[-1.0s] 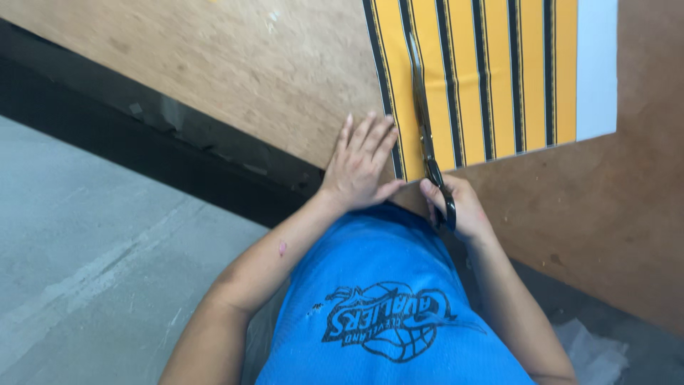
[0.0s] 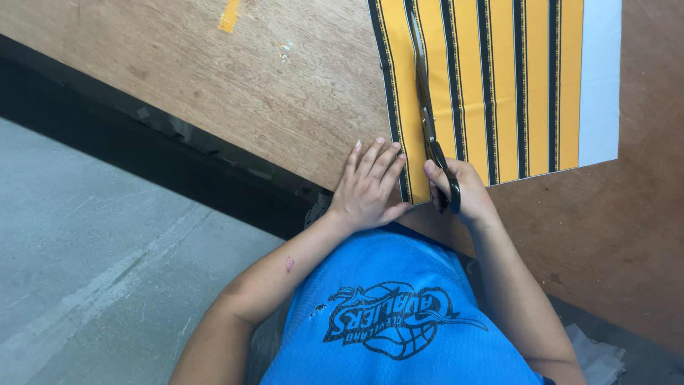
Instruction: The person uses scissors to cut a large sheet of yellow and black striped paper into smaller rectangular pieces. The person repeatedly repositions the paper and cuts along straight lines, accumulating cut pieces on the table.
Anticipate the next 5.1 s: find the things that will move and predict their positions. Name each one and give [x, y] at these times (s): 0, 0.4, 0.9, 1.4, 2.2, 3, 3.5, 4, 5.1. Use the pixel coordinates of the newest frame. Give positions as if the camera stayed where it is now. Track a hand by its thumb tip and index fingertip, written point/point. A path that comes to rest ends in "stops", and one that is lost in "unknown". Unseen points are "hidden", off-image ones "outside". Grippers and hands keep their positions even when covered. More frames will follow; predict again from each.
large black-handled scissors: [427, 123] [427, 121] [417, 116] [416, 104] [413, 61] [406, 12] [404, 1] outside outside
left hand: [407, 207]/[401, 156] [405, 205]/[400, 154] [390, 90]/[377, 23] [388, 92]/[376, 27] [387, 89]/[378, 20] [383, 87]/[377, 18] [382, 87]/[376, 17] [383, 80]/[375, 12] outside
right hand: [428, 165]/[435, 187] [416, 166]/[427, 184] [414, 156]/[424, 181] [409, 148]/[423, 170] [404, 107]/[417, 132] [401, 55]/[409, 86] [398, 45]/[408, 77] [391, 1]/[402, 36] outside/[402, 8]

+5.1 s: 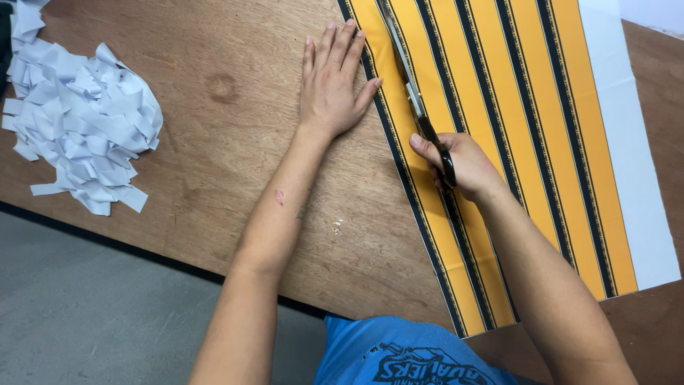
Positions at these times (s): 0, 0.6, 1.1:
large black-handled scissors: [415, 98] [411, 83] [403, 72]
right hand: [411, 138]/[433, 167] [406, 119]/[430, 149] [393, 112]/[423, 135]

